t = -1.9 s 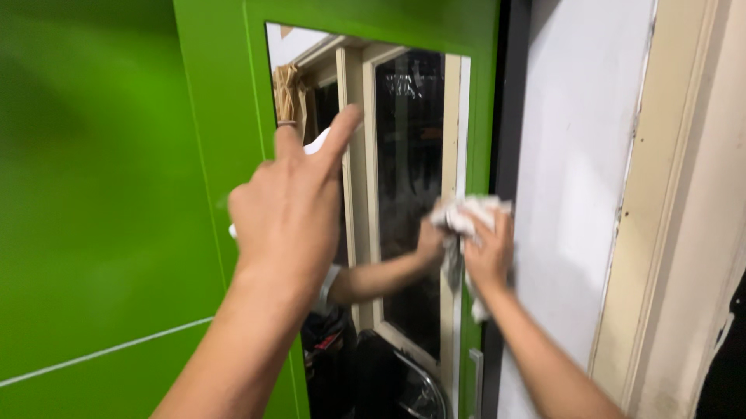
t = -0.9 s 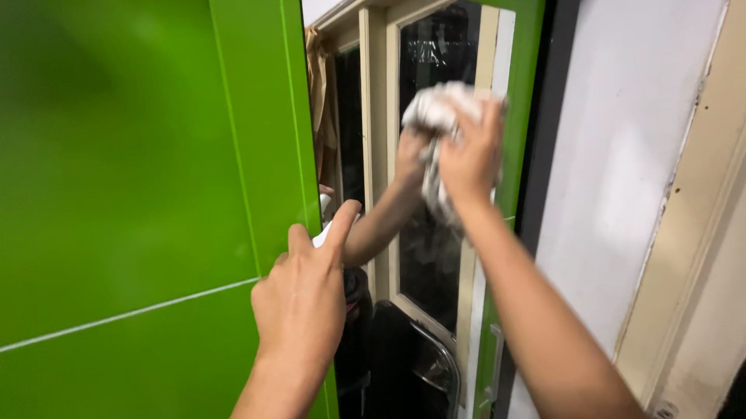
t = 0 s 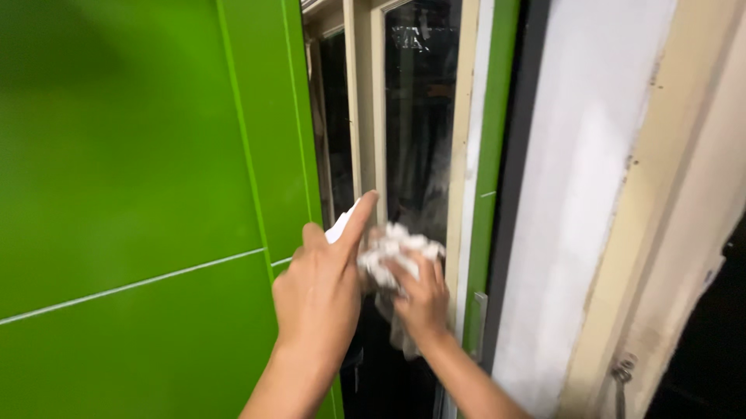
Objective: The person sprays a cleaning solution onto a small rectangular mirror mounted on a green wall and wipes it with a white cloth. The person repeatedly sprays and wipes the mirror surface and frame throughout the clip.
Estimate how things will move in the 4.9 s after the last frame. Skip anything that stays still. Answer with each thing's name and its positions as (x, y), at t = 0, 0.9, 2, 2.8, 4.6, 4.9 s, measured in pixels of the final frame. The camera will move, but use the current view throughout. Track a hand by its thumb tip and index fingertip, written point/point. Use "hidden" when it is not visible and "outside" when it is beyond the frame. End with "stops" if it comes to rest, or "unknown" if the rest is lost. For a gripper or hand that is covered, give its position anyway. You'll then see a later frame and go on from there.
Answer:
small white spray bottle: (338, 229) (343, 216) (305, 228) (292, 236) (324, 233) (333, 267)
white cloth: (406, 258) (423, 283) (396, 226) (466, 143) (394, 231) (391, 218)
left hand: (347, 262)/(368, 190) (356, 253)/(369, 186) (318, 245)/(326, 198) (302, 261)/(308, 197) (325, 254)/(343, 205) (343, 292)/(348, 231)
right hand: (398, 288)/(383, 258) (419, 306)/(408, 285) (380, 232)/(387, 215) (459, 108)/(491, 102) (393, 246)/(391, 226) (381, 238)/(375, 219)

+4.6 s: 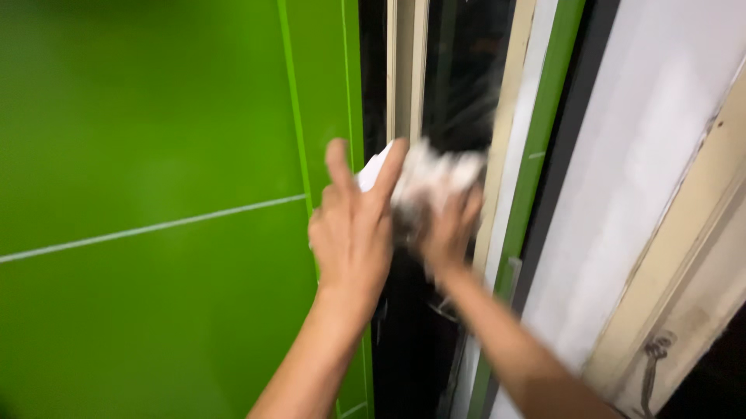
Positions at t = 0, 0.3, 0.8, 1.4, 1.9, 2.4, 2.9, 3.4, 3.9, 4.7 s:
small white spray bottle: (369, 175) (375, 214) (353, 216) (381, 219) (419, 215) (430, 215) (439, 209) (448, 210) (452, 210) (466, 209)
white cloth: (441, 180) (438, 165) (420, 112) (468, 102) (470, 181) (478, 215) (511, 90) (525, 67) (493, 165) (531, 125)
left hand: (369, 199)/(394, 144) (384, 242)/(395, 175) (373, 238)/(364, 173) (383, 249)/(399, 179) (420, 245)/(437, 179) (432, 243)/(450, 179) (434, 238)/(457, 174) (444, 235)/(469, 174) (449, 239)/(473, 179) (460, 237)/(487, 176)
right hand: (437, 197)/(437, 175) (424, 187)/(420, 165) (411, 150)/(396, 117) (455, 128)/(450, 92) (449, 199)/(462, 180) (462, 223)/(460, 207) (498, 107)/(497, 78) (521, 80)/(530, 46) (485, 174)/(494, 156) (528, 134)/(532, 106)

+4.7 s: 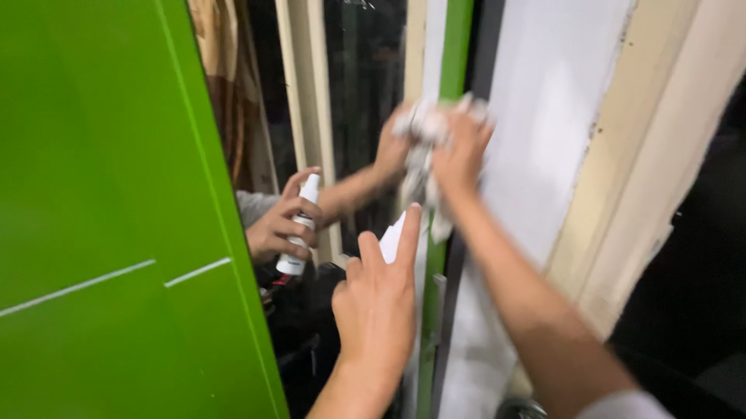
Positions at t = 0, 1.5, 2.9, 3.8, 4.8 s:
small white spray bottle: (390, 243) (381, 244) (336, 274) (341, 282) (364, 195)
white cloth: (445, 140) (449, 27) (395, 95) (373, 178) (426, 243)
left hand: (388, 273)/(406, 206) (379, 277)/(398, 200) (341, 310)/(357, 222) (346, 319)/(360, 233) (387, 225)/(399, 150)
right hand: (444, 149)/(444, 121) (451, 29)/outside (392, 68)/(410, 55) (373, 178)/(396, 156) (418, 240)/(424, 217)

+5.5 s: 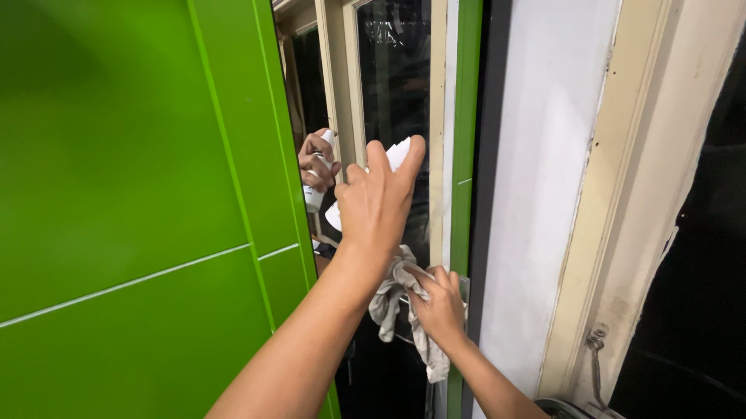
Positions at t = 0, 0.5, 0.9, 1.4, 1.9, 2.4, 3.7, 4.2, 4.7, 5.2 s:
small white spray bottle: (394, 159) (399, 150) (361, 273) (362, 348) (376, 347) (344, 338) (300, 258) (287, 304) (306, 325) (343, 331)
white cloth: (417, 303) (421, 303) (438, 143) (441, 137) (429, 287) (416, 48) hidden (369, 324) (371, 167) (412, 324)
left hand: (389, 170)/(410, 139) (396, 165)/(417, 128) (365, 301)/(377, 243) (370, 347)/(379, 315) (383, 354)/(395, 320) (353, 342)/(361, 307) (310, 271)/(312, 229) (304, 315)/(298, 272) (310, 347)/(317, 297) (347, 352)/(353, 306)
right hand: (407, 290)/(406, 265) (404, 293)/(403, 265) (435, 142)/(438, 115) (426, 151)/(420, 140) (421, 299)/(406, 295) (408, 42)/(387, 14) unknown

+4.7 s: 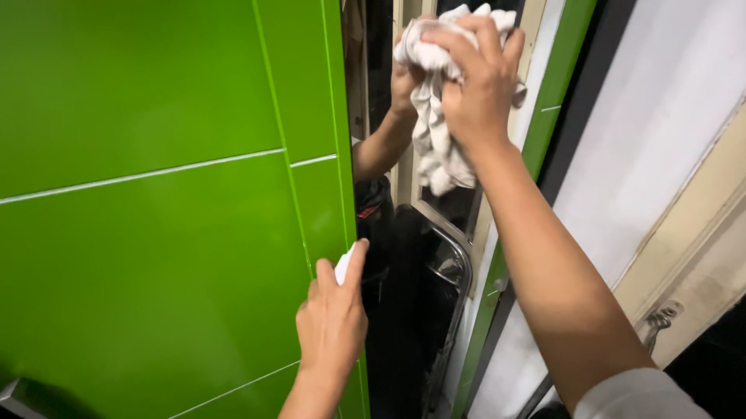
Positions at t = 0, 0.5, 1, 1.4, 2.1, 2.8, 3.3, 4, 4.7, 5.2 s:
small white spray bottle: (343, 269) (385, 281) (361, 288) (372, 284) (367, 203) (360, 180) (361, 179) (362, 180) (340, 133) (341, 129)
white cloth: (455, 76) (461, 277) (452, 249) (520, 203) (520, 178) (481, 158) (535, 100) (492, 130) (552, 64) (506, 33)
left hand: (345, 293)/(359, 239) (386, 304)/(401, 256) (366, 307)/(379, 258) (373, 304)/(389, 255) (369, 237)/(393, 174) (374, 217)/(390, 137) (370, 218)/(389, 136) (376, 217)/(391, 136) (361, 173)/(369, 78) (360, 173)/(370, 73)
right hand: (451, 79)/(430, 53) (462, 290)/(441, 282) (458, 252)/(473, 235) (528, 180)/(544, 176) (520, 160)/(536, 161) (471, 153)/(489, 138) (540, 71)/(557, 73) (493, 124)/(512, 95) (538, 80)/(541, 22) (490, 47)/outside

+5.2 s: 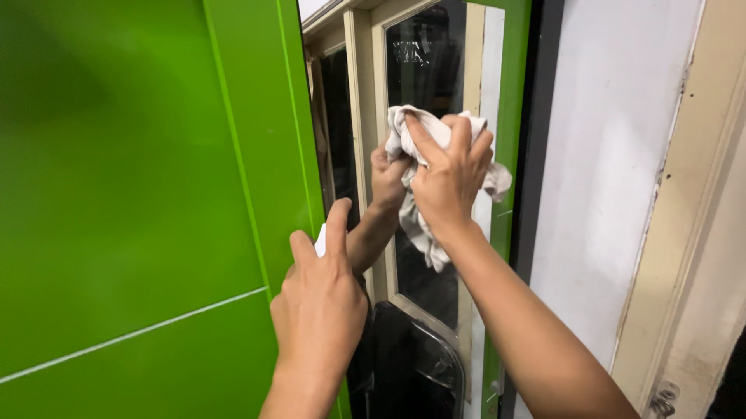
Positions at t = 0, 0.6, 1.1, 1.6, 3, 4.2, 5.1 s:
small white spray bottle: (321, 242) (318, 243) (311, 235) (322, 208) (357, 169) (328, 166) (322, 169)
white cloth: (441, 157) (417, 157) (398, 113) (431, 94) (438, 164) (478, 94) (403, 116)
left hand: (340, 278)/(341, 197) (342, 279)/(336, 199) (336, 268)/(330, 190) (339, 255)/(346, 168) (389, 202)/(381, 129) (354, 212)/(349, 121) (358, 204)/(343, 122)
right hand: (431, 167)/(411, 133) (406, 178)/(381, 141) (388, 133)/(356, 96) (422, 111)/(399, 69) (446, 151)/(450, 112) (485, 72)/(479, 28) (415, 127)/(402, 84)

